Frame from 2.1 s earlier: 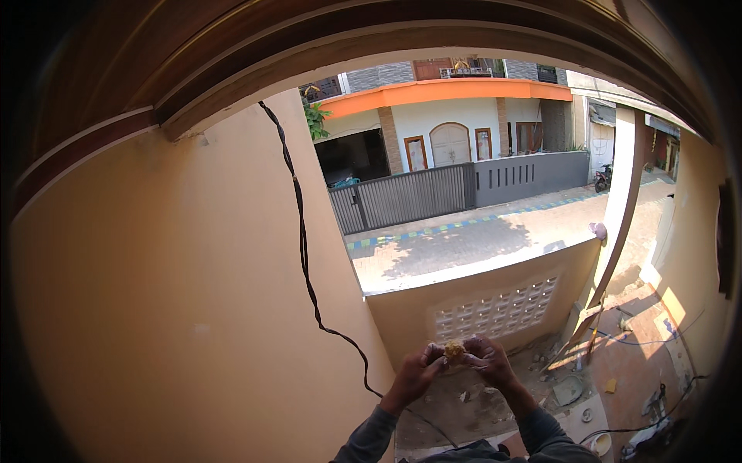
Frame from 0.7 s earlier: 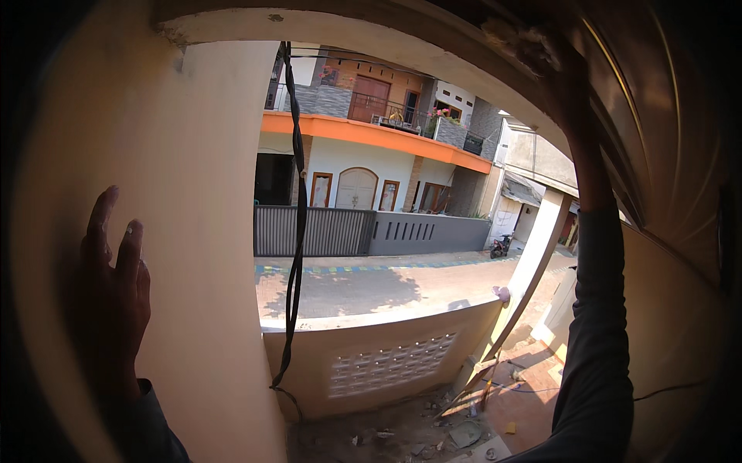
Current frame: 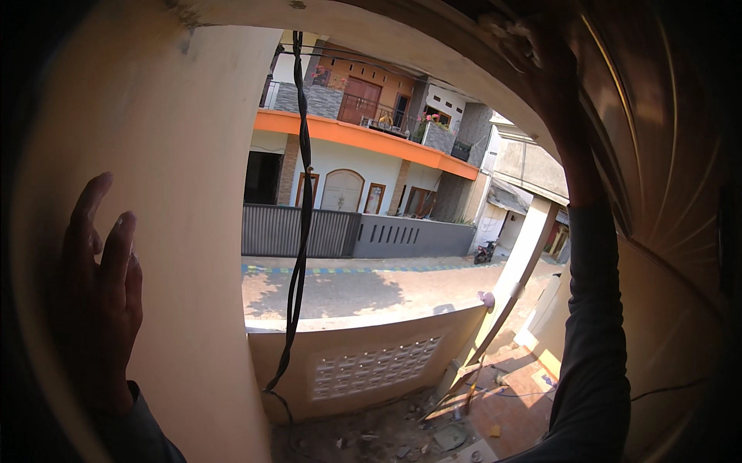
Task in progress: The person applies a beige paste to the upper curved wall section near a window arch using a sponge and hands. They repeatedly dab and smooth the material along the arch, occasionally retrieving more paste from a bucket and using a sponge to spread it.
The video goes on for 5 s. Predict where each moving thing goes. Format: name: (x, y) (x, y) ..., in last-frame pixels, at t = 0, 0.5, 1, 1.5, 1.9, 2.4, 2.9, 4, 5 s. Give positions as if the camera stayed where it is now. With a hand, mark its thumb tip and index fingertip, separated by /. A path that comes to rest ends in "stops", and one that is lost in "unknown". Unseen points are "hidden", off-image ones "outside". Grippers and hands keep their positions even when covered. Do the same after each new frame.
paste-covered yellowish sponge: (494, 27) outside outside outside outside outside hidden hidden outside
left hand: (107, 245)/(116, 216) (122, 249)/(123, 220) (133, 251)/(129, 222) (145, 243)/(135, 213) (142, 236)/(133, 223) (154, 244)/(142, 220) (157, 241)/(145, 220) stops
right hand: (500, 41)/(511, 25) (465, 6)/outside outside outside outside unknown

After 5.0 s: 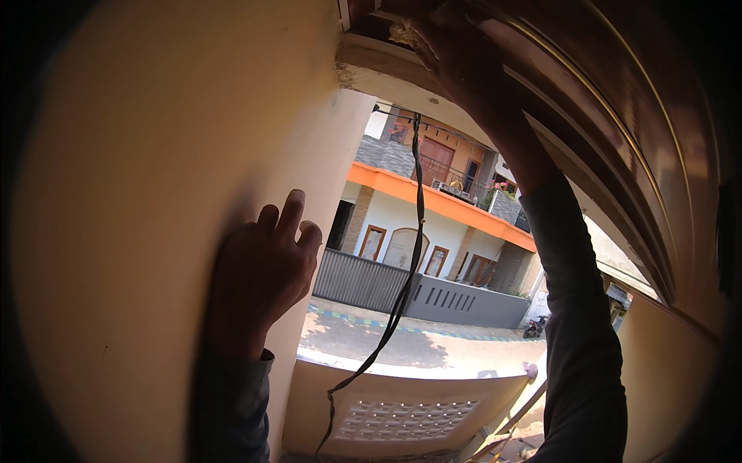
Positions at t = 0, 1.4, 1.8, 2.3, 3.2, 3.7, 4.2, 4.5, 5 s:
paste-covered yellowish sponge: (406, 32) (465, 81) (574, 158) (569, 149) (620, 250) (554, 233) (552, 169) (534, 157) (522, 145)
left hand: (309, 252)/(308, 234) (287, 249)/(288, 239) (287, 254)/(285, 244) (289, 262)/(285, 249) (284, 262)/(281, 251) (268, 264)/(274, 241) (272, 265)/(283, 238) stops
right hand: (433, 55)/(427, 42) (471, 95)/(478, 82) (574, 170)/(585, 161) (568, 149)/(576, 150) (620, 247)/(620, 249) (551, 240)/(581, 220) (560, 172)/(561, 173) (538, 160)/(555, 170) (518, 144)/(546, 158)

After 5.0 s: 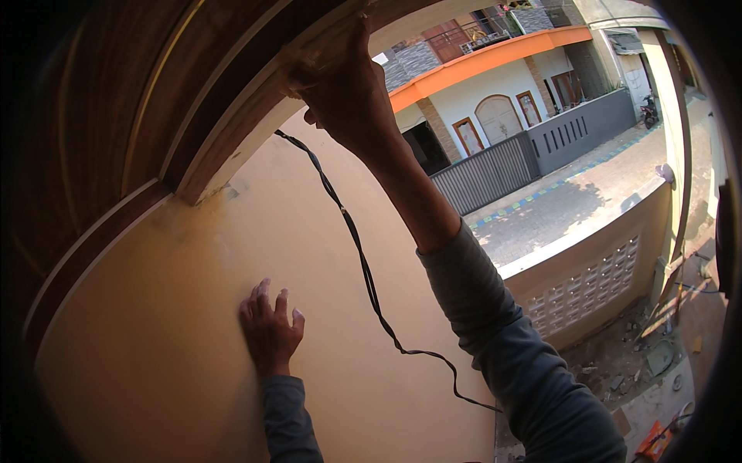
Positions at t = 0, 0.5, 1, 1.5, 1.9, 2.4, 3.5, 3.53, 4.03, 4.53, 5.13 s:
paste-covered yellowish sponge: (300, 68) (280, 84) (259, 99) (239, 104) (225, 143) (225, 148) (190, 199) (189, 201) (207, 188) (195, 210) (181, 206)
right hand: (293, 78)/(352, 20) (274, 97)/(334, 39) (253, 113)/(322, 44) (233, 119)/(300, 62) (220, 153)/(274, 95) (219, 156)/(265, 97) (187, 210)/(214, 156) (187, 214)/(212, 158) (204, 196)/(235, 133) (194, 221)/(212, 160) (191, 203)/(177, 199)

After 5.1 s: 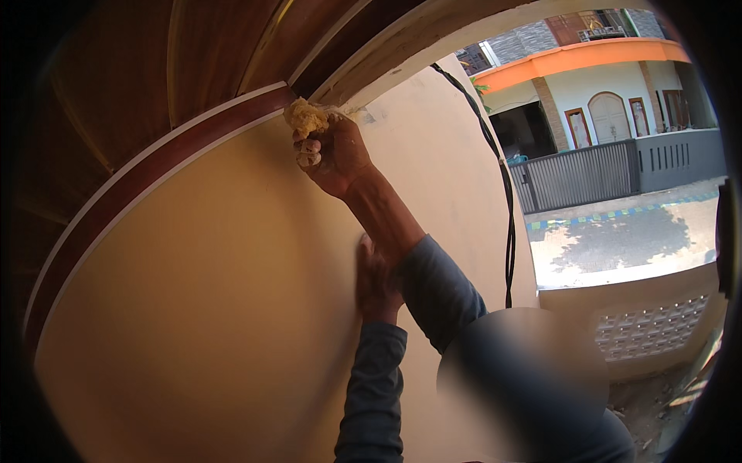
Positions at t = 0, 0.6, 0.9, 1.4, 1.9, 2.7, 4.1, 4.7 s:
paste-covered yellowish sponge: (306, 118) (419, 28) outside (617, 44) hidden hidden hidden hidden
left hand: (409, 261)/(399, 242) (407, 257)/(406, 239) (406, 257)/(409, 238) (408, 258)/(411, 237) (399, 258)/(401, 236) (394, 259)/(394, 233) (389, 260)/(384, 232) (393, 259)/(391, 229)
right hand: (318, 117)/(301, 109) (434, 21)/(413, 9) outside (622, 56)/(626, 15) unknown

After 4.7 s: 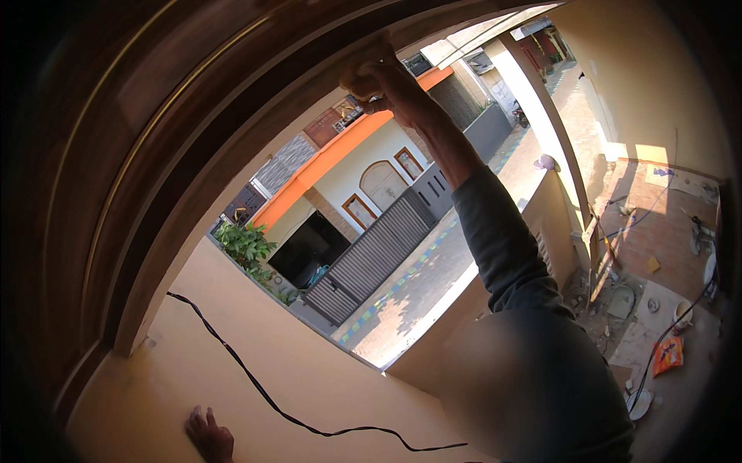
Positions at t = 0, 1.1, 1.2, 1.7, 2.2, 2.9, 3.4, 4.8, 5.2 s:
paste-covered yellowish sponge: (361, 81) (309, 108) (302, 112) (379, 68) (287, 146) (317, 107) (207, 225) (136, 353) (136, 364)
right hand: (360, 66)/(364, 52) (302, 97)/(326, 73) (294, 97)/(326, 72) (373, 56)/(380, 43) (279, 129)/(307, 89) (305, 100)/(311, 86) (200, 218)/(231, 156) (137, 350)/(142, 302) (136, 364)/(139, 316)

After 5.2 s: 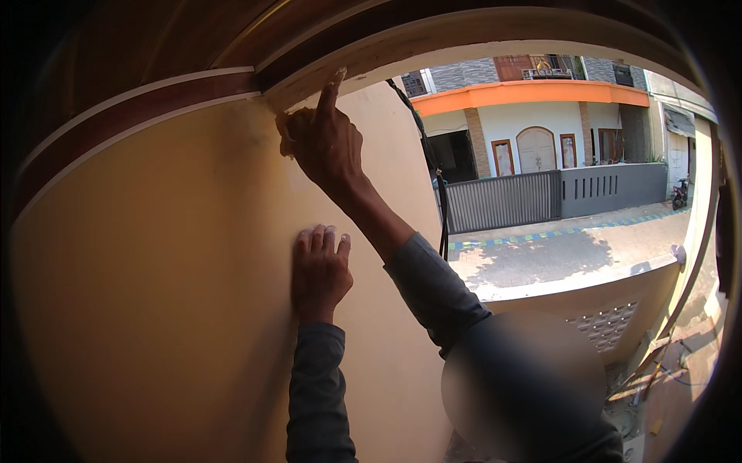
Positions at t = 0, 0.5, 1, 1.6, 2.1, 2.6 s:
paste-covered yellowish sponge: (286, 127) (282, 146) (453, 117) (649, 140) hidden hidden
right hand: (287, 126)/(344, 75) (283, 142)/(281, 103) (459, 95)/(437, 46) (651, 135)/(658, 114) unknown

